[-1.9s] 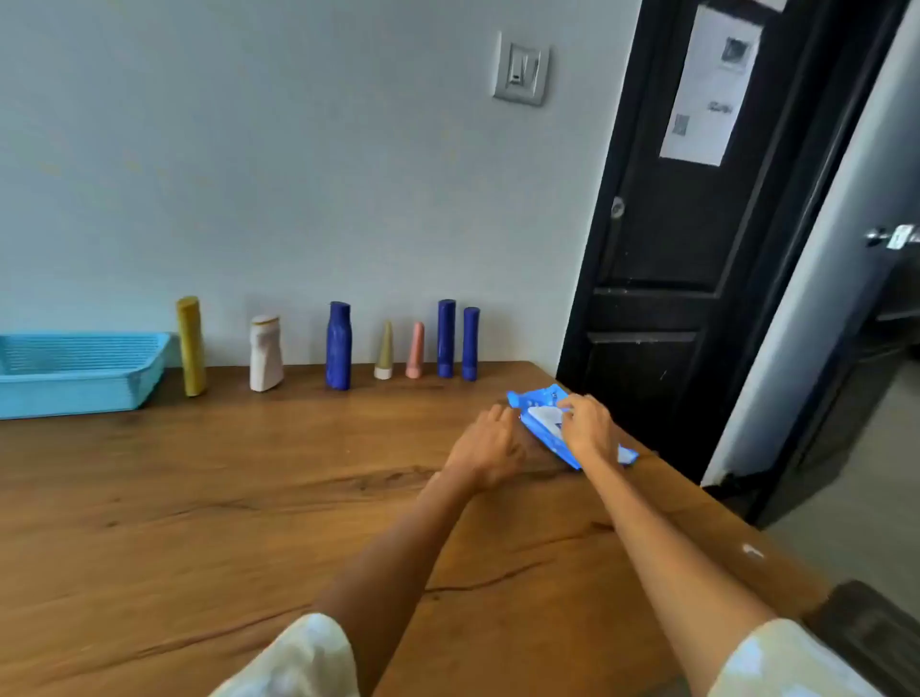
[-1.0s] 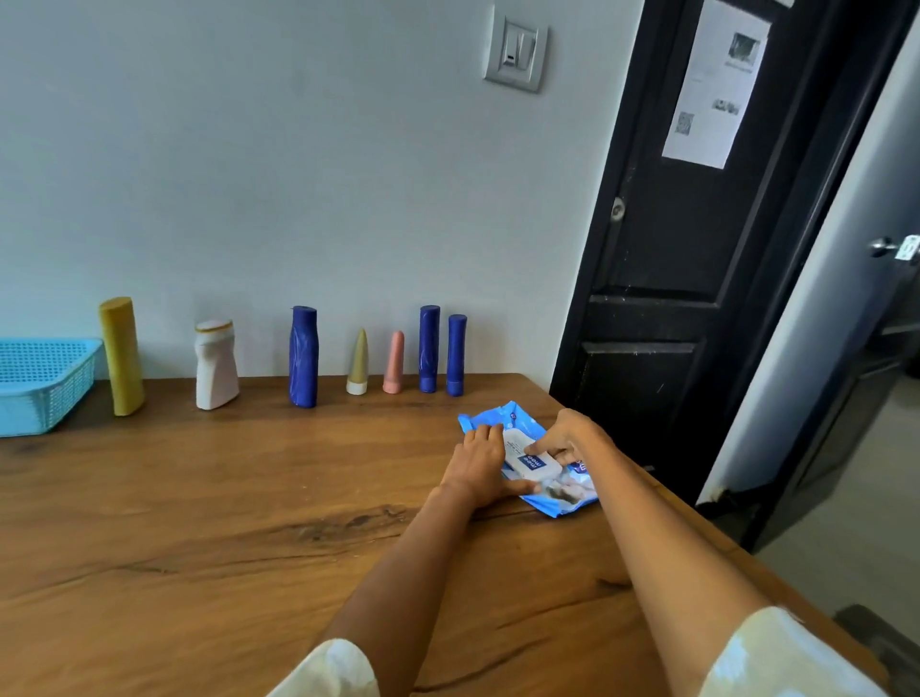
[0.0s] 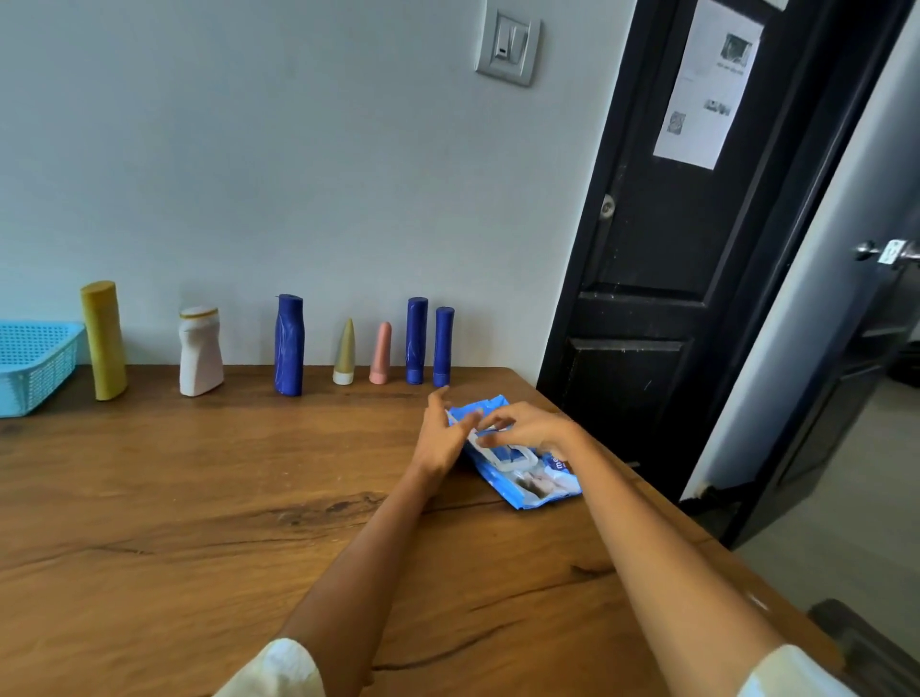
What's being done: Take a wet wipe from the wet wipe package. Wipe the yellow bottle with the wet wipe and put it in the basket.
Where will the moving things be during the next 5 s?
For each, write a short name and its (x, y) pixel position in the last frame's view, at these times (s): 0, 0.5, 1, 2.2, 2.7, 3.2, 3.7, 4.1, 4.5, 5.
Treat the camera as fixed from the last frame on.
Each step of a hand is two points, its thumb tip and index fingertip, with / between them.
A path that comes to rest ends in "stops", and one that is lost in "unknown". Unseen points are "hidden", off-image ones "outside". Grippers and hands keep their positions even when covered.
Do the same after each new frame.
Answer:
blue wet wipe package: (517, 458) (511, 458) (510, 456) (516, 458) (536, 458) (540, 445) (513, 436) stops
white wet wipe: hidden hidden hidden (535, 404) (539, 379) (542, 396) (501, 378) (374, 419) (254, 444) (179, 366)
left hand: (483, 407)/(448, 384) (463, 424)/(447, 388) (460, 425)/(443, 387) (480, 384)/(441, 369) (542, 460)/(520, 435) (543, 457)/(546, 439) (476, 397)/(476, 394) (372, 401)/(373, 401) (250, 427)/(227, 416) (99, 263)/(40, 238)
right hand: (476, 442)/(476, 430) (495, 438)/(504, 440) (496, 441)/(500, 442) (532, 402)/(532, 403) (538, 374)/(542, 376) (549, 388)/(547, 393) (507, 384)/(510, 372) (368, 400)/(373, 394) (253, 428)/(259, 429) (191, 351)/(186, 357)

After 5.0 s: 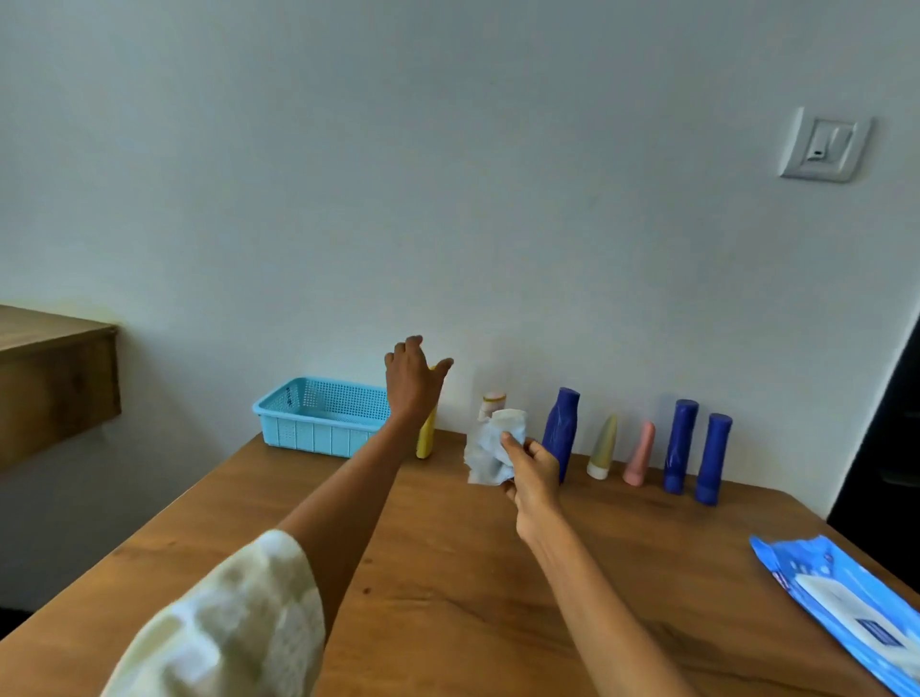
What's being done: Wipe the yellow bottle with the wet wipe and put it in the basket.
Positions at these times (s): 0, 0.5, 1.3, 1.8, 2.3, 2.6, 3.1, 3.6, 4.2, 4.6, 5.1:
white wet wipe: (493, 447) (489, 417) (488, 483) (441, 430) (356, 393) (365, 364) (348, 378) (353, 411) (331, 394) (314, 479) (308, 467)
yellow bottle: (427, 427) (435, 397) (435, 487) (362, 477) (371, 396) (388, 420) (367, 381) (371, 382) (339, 421) (311, 463) (306, 448)
left hand: (448, 357)/(415, 337) (431, 365)/(420, 348) (387, 446)/(402, 431) (333, 428)/(360, 427) (356, 373)/(373, 350) (372, 381)/(387, 355) (349, 343)/(372, 327) (343, 341)/(369, 325) (317, 370)/(344, 355) (274, 414)/(308, 403) (282, 407)/(305, 401)
right hand: (503, 435)/(498, 440) (501, 404)/(494, 410) (478, 485)/(465, 495) (447, 437)/(451, 433) (362, 409)/(361, 387) (377, 389)/(368, 364) (356, 413)/(354, 373) (380, 440)/(360, 407) (350, 426)/(344, 383) (337, 514)/(324, 462) (335, 507)/(325, 454)

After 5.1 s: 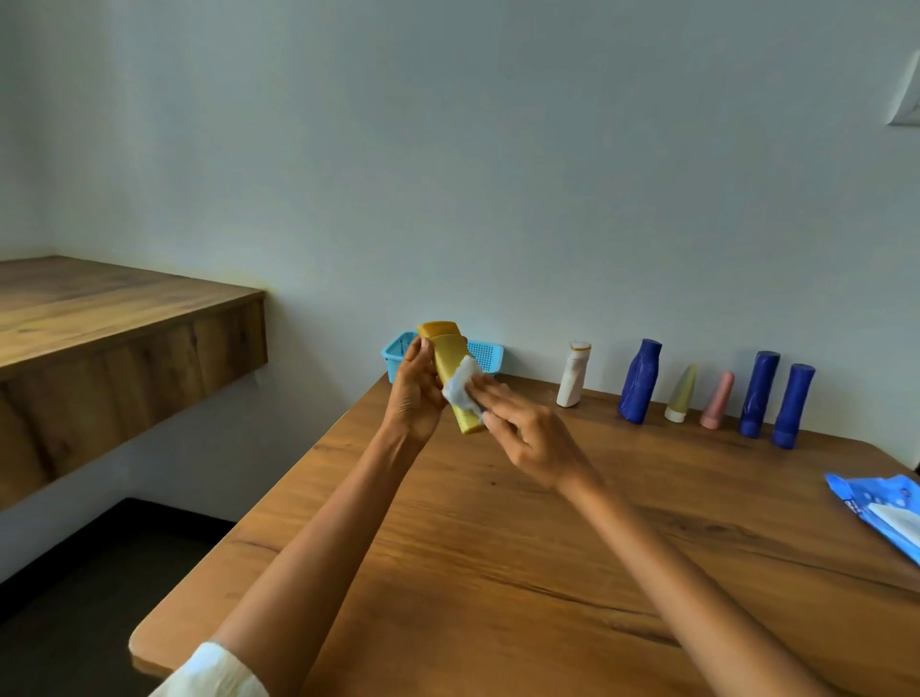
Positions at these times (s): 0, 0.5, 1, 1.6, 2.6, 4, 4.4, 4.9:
white wet wipe: (461, 384) (469, 385) (461, 404) (460, 382) (488, 419) (530, 425) (524, 396) (517, 392)
yellow bottle: (451, 374) (472, 398) (462, 382) (459, 389) (464, 382) (486, 396) (476, 399) (480, 401)
left hand: (433, 343)/(448, 339) (456, 360)/(467, 353) (447, 361)/(455, 355) (444, 360)/(437, 351) (454, 358)/(443, 358) (457, 371)/(471, 377) stops
right hand: (483, 412)/(472, 375) (488, 413)/(477, 374) (481, 420)/(463, 395) (472, 398)/(465, 372) (487, 418)/(489, 382) (528, 432)/(522, 418) (526, 391)/(526, 378) (523, 383)/(520, 379)

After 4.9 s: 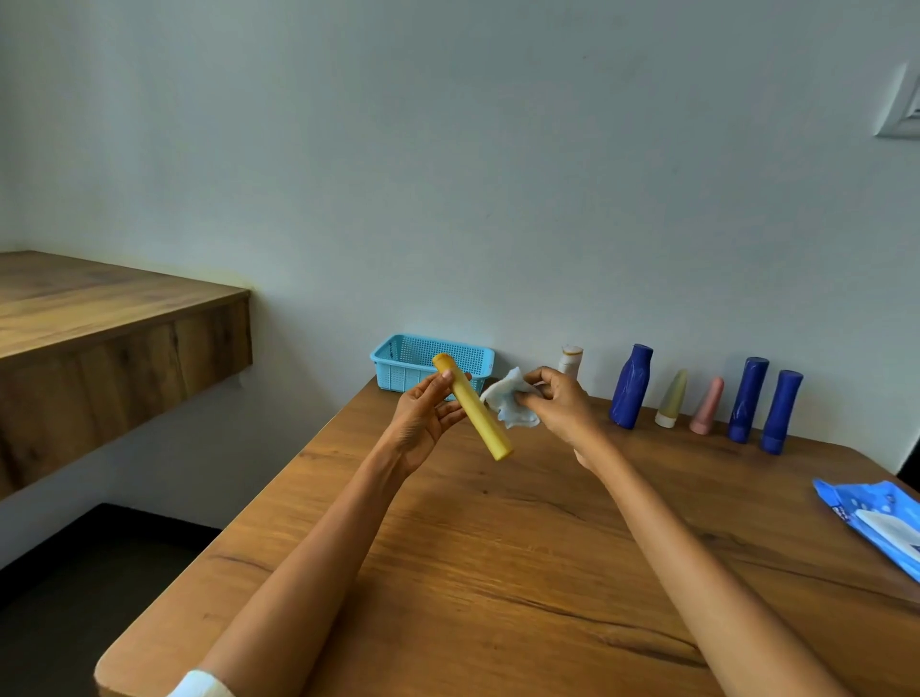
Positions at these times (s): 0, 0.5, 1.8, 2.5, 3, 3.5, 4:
white wet wipe: (510, 398) (489, 384) (467, 405) (468, 389) (461, 397) (455, 380) (463, 387)
yellow bottle: (473, 407) (473, 412) (466, 412) (461, 398) (452, 393) (469, 402) (456, 399)
left hand: (451, 374)/(464, 375) (452, 378)/(468, 378) (445, 376)/(462, 372) (436, 366)/(454, 363) (426, 362)/(445, 359) (446, 363)/(458, 364) (425, 363)/(444, 357)
right hand: (516, 388)/(513, 385) (497, 379)/(496, 366) (478, 410)/(468, 391) (479, 392)/(469, 374) (475, 402)/(459, 384) (467, 375)/(451, 365) (473, 384)/(460, 368)

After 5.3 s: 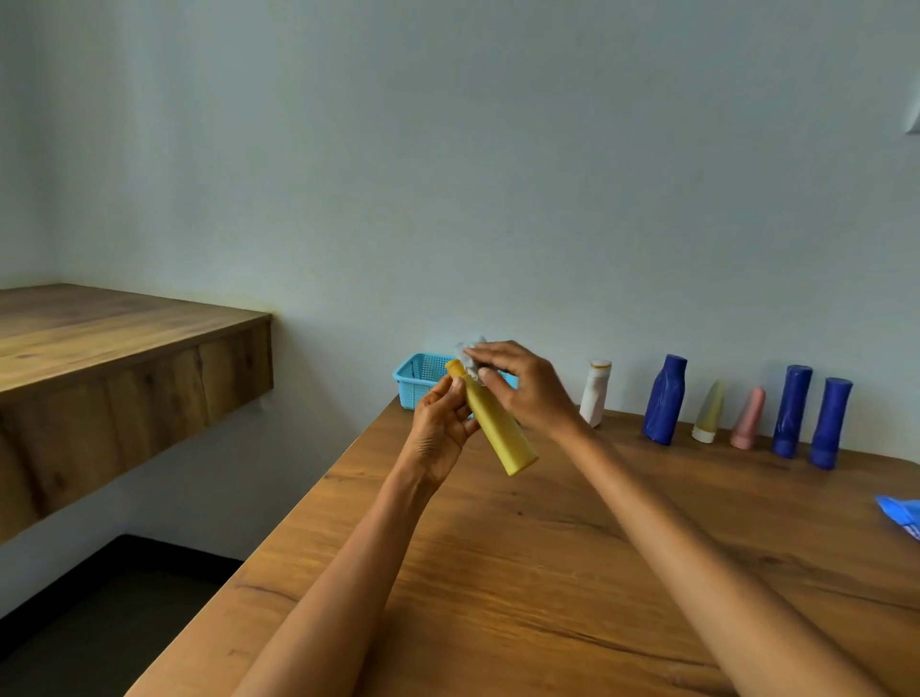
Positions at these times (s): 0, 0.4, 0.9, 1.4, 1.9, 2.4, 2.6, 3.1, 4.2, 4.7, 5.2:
white wet wipe: (471, 356) (505, 432) (479, 376) (529, 426) (517, 414) (483, 430) (503, 414) (492, 450) (520, 427) (502, 463) (496, 410)
yellow bottle: (492, 418) (483, 414) (485, 411) (474, 403) (474, 406) (476, 418) (485, 425) (473, 419) (498, 442) (488, 425) (496, 436)
left hand: (465, 380)/(477, 370) (459, 379)/(474, 371) (456, 375)/(473, 367) (443, 376)/(453, 365) (455, 380)/(440, 361) (463, 386)/(455, 373) (472, 392)/(459, 379) (464, 391)/(445, 383) (475, 411)/(466, 405) (469, 403)/(458, 400) (479, 409)/(471, 404)
right hand: (482, 369)/(469, 347) (516, 447)/(504, 433) (500, 387)/(482, 370) (532, 436)/(521, 420) (526, 409)/(512, 402) (502, 433)/(487, 431) (518, 404)/(507, 411) (500, 459)/(497, 454) (526, 436)/(527, 430) (514, 475)/(508, 477) (510, 428)/(496, 408)

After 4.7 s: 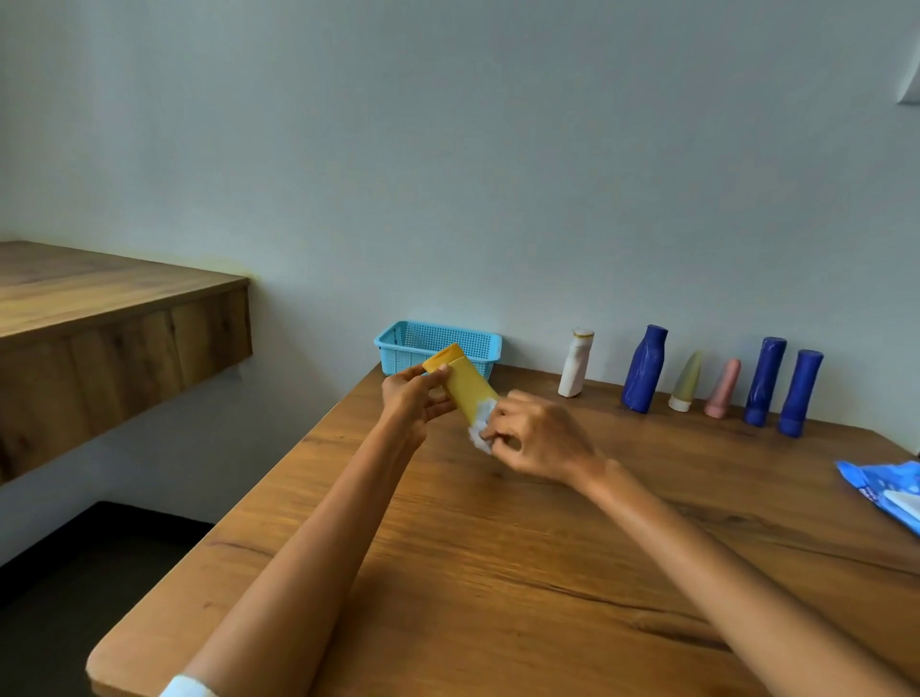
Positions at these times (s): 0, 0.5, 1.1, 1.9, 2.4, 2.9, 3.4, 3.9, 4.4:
white wet wipe: (482, 427) (477, 375) (524, 394) (543, 432) (544, 462) (546, 465) (556, 465) (556, 465) hidden
yellow bottle: (469, 391) (476, 401) (469, 383) (468, 380) (481, 384) (456, 388) (472, 362) (431, 287) (417, 321)
left hand: (450, 368)/(440, 366) (460, 374)/(452, 370) (440, 362)/(423, 360) (438, 357)/(423, 350) (464, 351)/(444, 334) (463, 354)/(445, 328) (472, 329)/(457, 297) (414, 261)/(415, 267) (405, 292)/(402, 302)
right hand: (493, 439)/(487, 440) (491, 393)/(477, 373) (526, 396)/(522, 388) (550, 442)/(550, 421) (549, 465)/(545, 453) (556, 474)/(543, 463) (521, 370)/(524, 355) (434, 292)/(441, 294) (421, 328)/(427, 328)

